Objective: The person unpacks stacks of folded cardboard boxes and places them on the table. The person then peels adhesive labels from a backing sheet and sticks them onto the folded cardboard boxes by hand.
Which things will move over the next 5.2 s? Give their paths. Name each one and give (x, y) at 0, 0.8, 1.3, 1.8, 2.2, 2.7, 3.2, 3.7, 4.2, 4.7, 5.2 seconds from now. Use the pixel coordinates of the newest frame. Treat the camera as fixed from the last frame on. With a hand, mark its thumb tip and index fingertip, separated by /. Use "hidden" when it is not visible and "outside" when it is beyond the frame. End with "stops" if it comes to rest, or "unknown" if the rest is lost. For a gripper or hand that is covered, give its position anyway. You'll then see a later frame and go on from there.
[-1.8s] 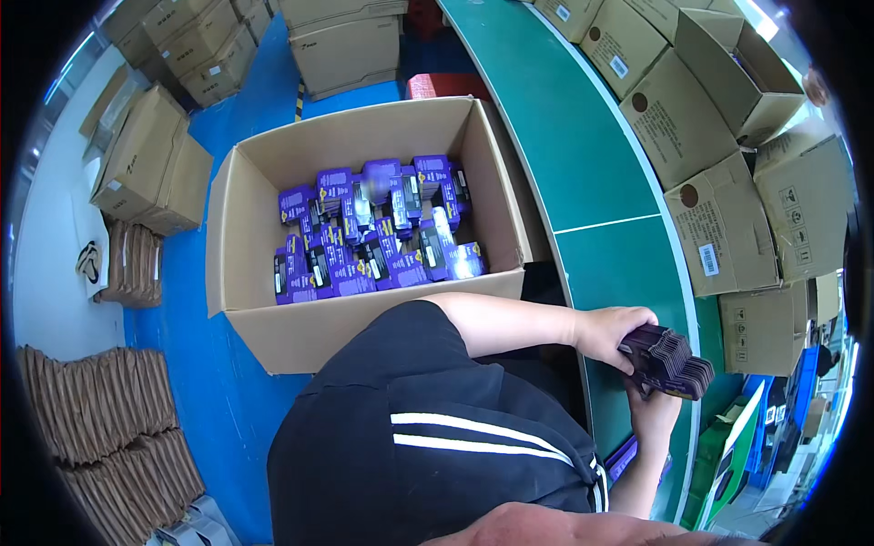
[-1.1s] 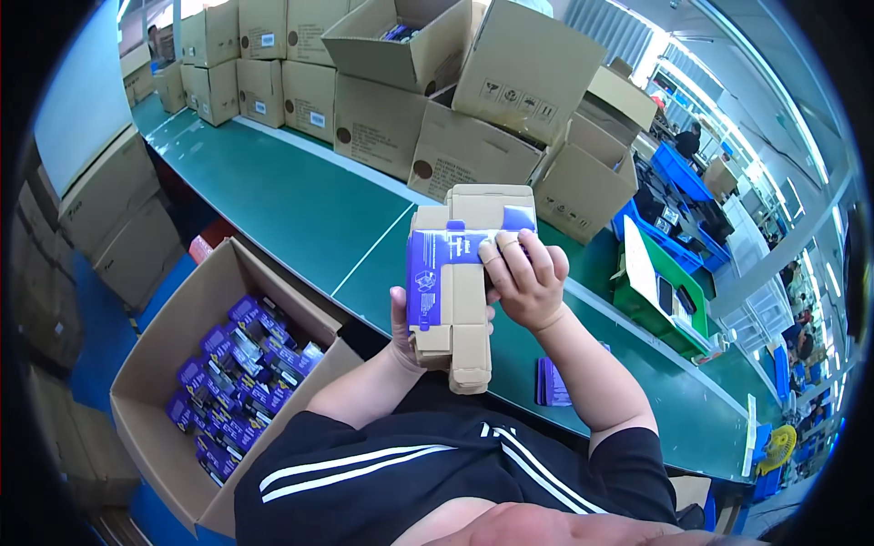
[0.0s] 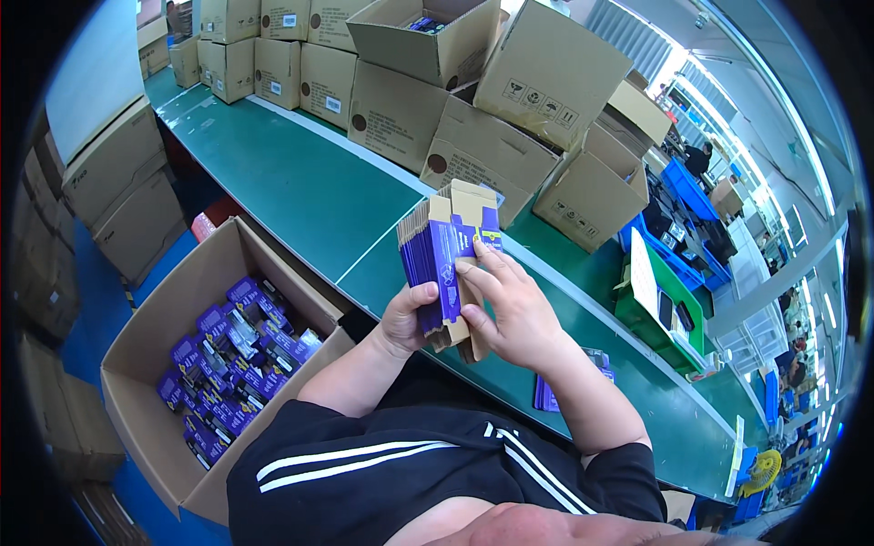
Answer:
stack of folded purple boxes: (448, 266) (455, 231) (486, 244) (416, 256) (157, 327) (177, 389) (181, 394) (184, 395) (187, 393) hidden hidden
left hand: (431, 296)/(457, 257) (459, 274)/(406, 225) (462, 270)/(440, 238) (437, 279)/(442, 267) (171, 329)/(176, 333) (183, 383)/(187, 399) (189, 400)/(192, 416) (186, 416)/(190, 435) (178, 432)/(183, 450) (162, 296)/(155, 287) (518, 349)/(542, 348)
right hand: (463, 309)/(467, 262) (455, 321)/(482, 269) (492, 302)/(514, 266) (449, 307)/(469, 254) (451, 324)/(437, 297) (437, 372)/(434, 355) unknown

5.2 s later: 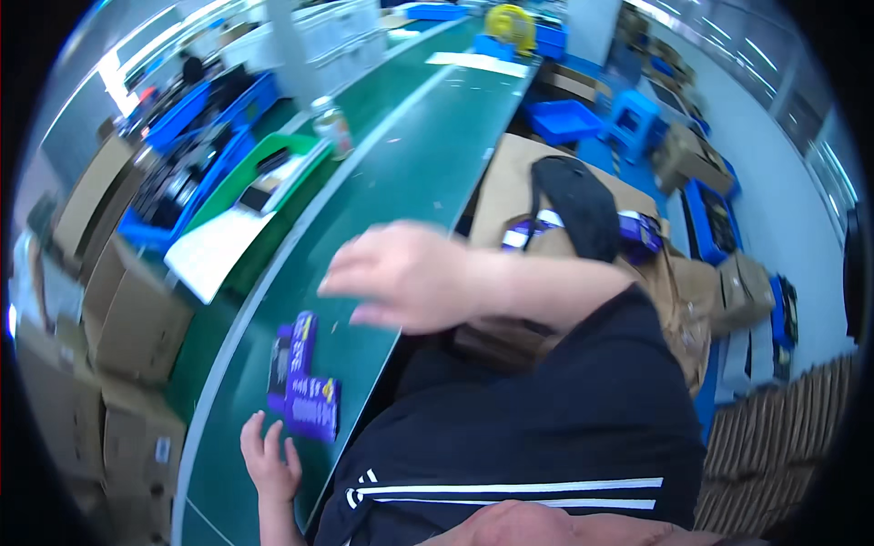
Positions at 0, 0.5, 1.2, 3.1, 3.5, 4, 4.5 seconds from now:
black waist bag: (579, 205) (579, 205) (605, 211) (653, 294) (634, 269) (635, 283) (635, 283)
brown wrapping paper: (526, 225) (526, 225) (526, 225) (542, 232) (564, 223) (559, 224) (533, 230)
bundle of folded purple boxes: hidden hidden hidden hidden hidden (559, 199) (570, 233)
left hand: (282, 446)/(275, 426) (269, 404)/(267, 386) (266, 423)/(265, 408) (538, 258)/(545, 257) (552, 232)/(566, 239) (565, 243)/(577, 248) (507, 280)/(514, 239)
right hand: (367, 309)/(333, 284) (648, 253)/(644, 261) (624, 217)/(626, 231) (666, 323)/(676, 334) (631, 292)/(640, 299) (586, 198)/(571, 208) (592, 198)/(579, 208)

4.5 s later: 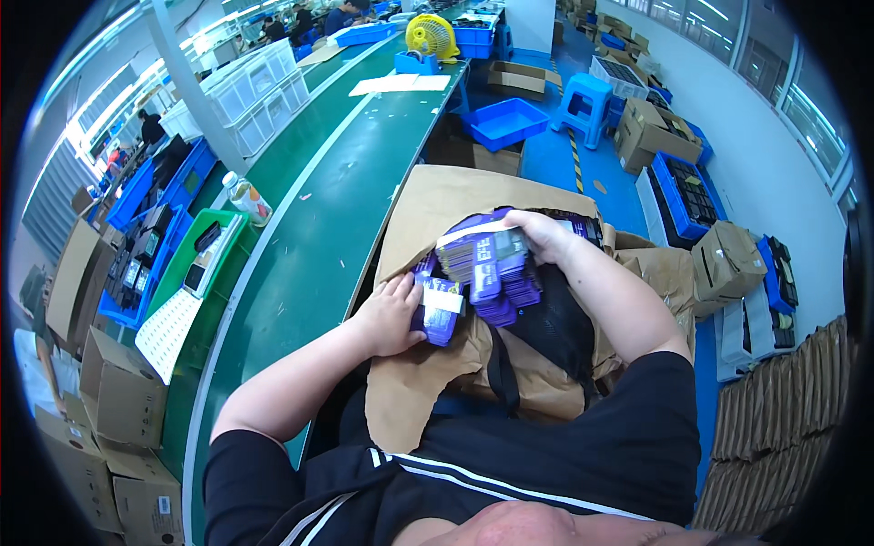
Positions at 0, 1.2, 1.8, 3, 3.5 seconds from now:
brown wrapping paper: (437, 273) (419, 277) (434, 277) (437, 262) (437, 262)
bundle of folded purple boxes: (489, 262) (269, 286) stops
bundle of folded purple boxes: (438, 303) (438, 303) (436, 302) (327, 304) (242, 339)
white paper band: (441, 299) (441, 299) (438, 289) (365, 319) (244, 338)
left hand: (418, 330)/(419, 287) (428, 340)/(428, 287) (421, 338)/(406, 282) (316, 323)/(283, 280) (225, 346)/(233, 345)
right hand: (503, 221)/(496, 232) (288, 238)/(297, 212) (447, 285)/(451, 289) (423, 312)/(407, 246) (582, 309)/(590, 305)

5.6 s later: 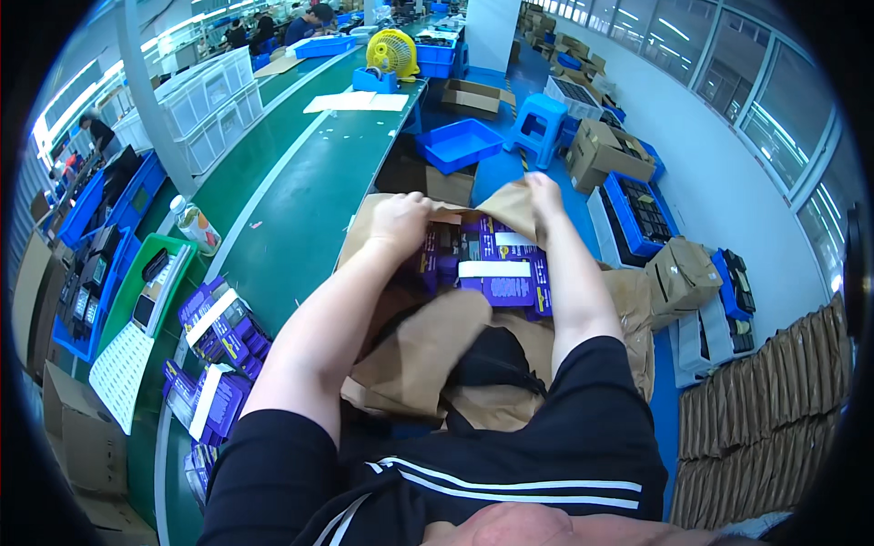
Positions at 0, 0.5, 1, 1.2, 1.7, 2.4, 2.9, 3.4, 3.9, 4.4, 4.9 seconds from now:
black waist bag: (492, 362) (492, 362) (492, 362) (492, 362) (492, 362) (492, 362) (492, 362) (492, 362) (492, 362) (429, 351) (387, 377)
brown wrapping paper: (457, 280) (441, 286) (420, 294) (413, 298) (399, 298) (391, 292) (387, 309) (391, 301) (408, 305) (370, 333) (365, 330)
left hand: (432, 212)/(430, 212) (375, 190)/(375, 203) (392, 215)/(382, 222) (380, 227)/(368, 229) (346, 212)/(348, 220) (346, 229)/(339, 226) (350, 229)/(343, 231) (290, 233)/(296, 244) (408, 335)/(412, 314) (379, 392)/(348, 339) (374, 395)/(364, 359)
right hand: (535, 184)/(529, 187) (549, 188)/(550, 182) (396, 213)/(391, 202) (393, 205)/(391, 206) (442, 179)/(445, 165) (369, 199)/(366, 200) (361, 201)/(361, 207) (445, 158)/(451, 152) (394, 421)/(380, 393) (470, 346)/(470, 332) (433, 373)/(427, 366)

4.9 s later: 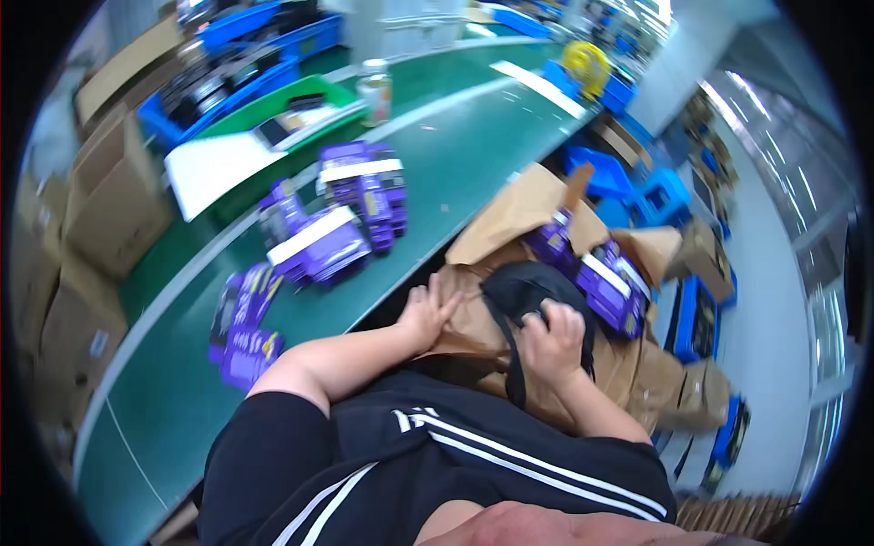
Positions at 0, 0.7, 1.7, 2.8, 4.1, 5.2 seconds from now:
thin pile of folded purple boxes: (246, 325) (270, 318) (223, 322) (215, 317) stops
black waist bag: (535, 300) (516, 291) stops
brown wrapping paper: (485, 266) (503, 241) stops
bundle of folded purple boxes: (311, 238) (311, 238) (311, 238) (318, 239) (310, 251) (289, 277)
white paper band: (311, 235) (311, 235) (311, 235) (315, 241) (310, 255) hidden
left hand: (441, 326)/(456, 290) (242, 310)/(233, 306) (208, 310)/(209, 300) (313, 522)/(313, 522) (267, 252)/(262, 256) (290, 320)/(257, 267)
right hand: (527, 330)/(527, 321) (316, 335)/(316, 313) (309, 262)/(300, 234) (323, 226)/(337, 213) (320, 239)/(333, 224) (328, 315)/(339, 228)

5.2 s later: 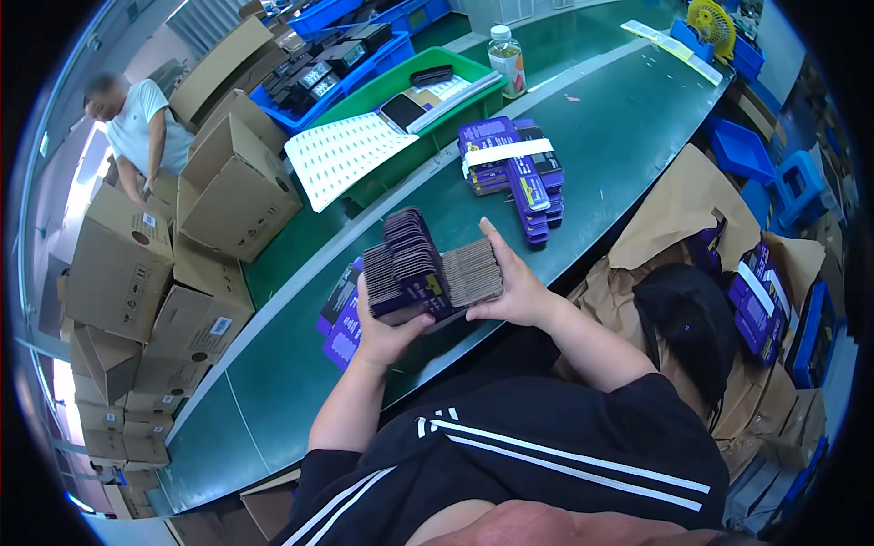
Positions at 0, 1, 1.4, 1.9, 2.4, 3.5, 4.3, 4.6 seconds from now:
bundle of folded purple boxes: (426, 273) (231, 316) (313, 328) (347, 312) stops
white paper band: hidden (383, 272) (399, 218) stops
white sheet of barcode labels: (344, 154) (344, 154) (344, 154) (344, 154) (344, 149) (347, 148) (228, 396) (249, 420)
left hand: (427, 320)/(390, 265) (212, 355)/(211, 319) (296, 319)/(312, 292) (344, 299)/(349, 288) (324, 200)/(337, 201) (342, 210)/(344, 200) (235, 432)/(220, 416) (248, 445)/(241, 433)
right hand: (468, 314)/(481, 221) (420, 279)/(422, 277) (420, 257)/(413, 244) (403, 231)/(401, 229) (347, 199)/(346, 183) (347, 173)/(354, 179) (236, 363)/(204, 339) (303, 424)/(290, 423)

